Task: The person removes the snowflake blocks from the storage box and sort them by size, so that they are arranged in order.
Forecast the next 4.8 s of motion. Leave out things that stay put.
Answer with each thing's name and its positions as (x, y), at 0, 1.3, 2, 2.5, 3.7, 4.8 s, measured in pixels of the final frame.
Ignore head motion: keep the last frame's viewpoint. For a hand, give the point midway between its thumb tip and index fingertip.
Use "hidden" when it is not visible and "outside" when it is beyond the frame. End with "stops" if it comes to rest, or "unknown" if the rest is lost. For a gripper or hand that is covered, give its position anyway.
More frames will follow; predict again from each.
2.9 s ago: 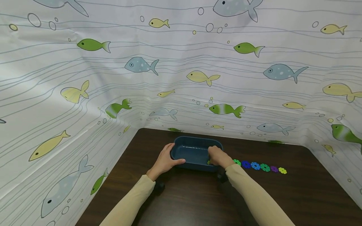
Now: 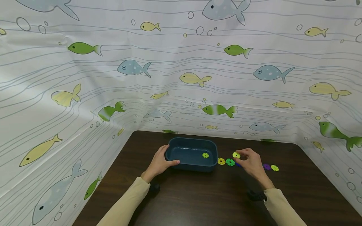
small yellow-green snowflake block: (236, 155) (275, 161) (282, 168) stops
right hand: (234, 157) (275, 163) (283, 169) (283, 169) (245, 153) (201, 155)

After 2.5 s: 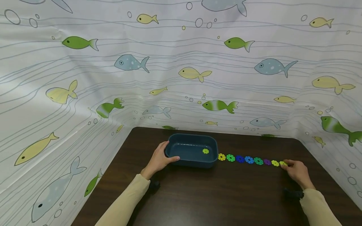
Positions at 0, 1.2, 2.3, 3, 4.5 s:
right hand: (283, 164) (246, 149) (201, 152) (201, 154) (200, 147)

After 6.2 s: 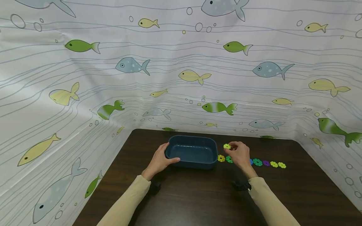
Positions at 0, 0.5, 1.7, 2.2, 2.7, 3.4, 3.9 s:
small yellow-green snowflake block: (227, 146) (240, 149) (276, 157) (288, 162) (290, 164) stops
right hand: (225, 148) (239, 151) (276, 160) (288, 162) (293, 165) (293, 166) (292, 161)

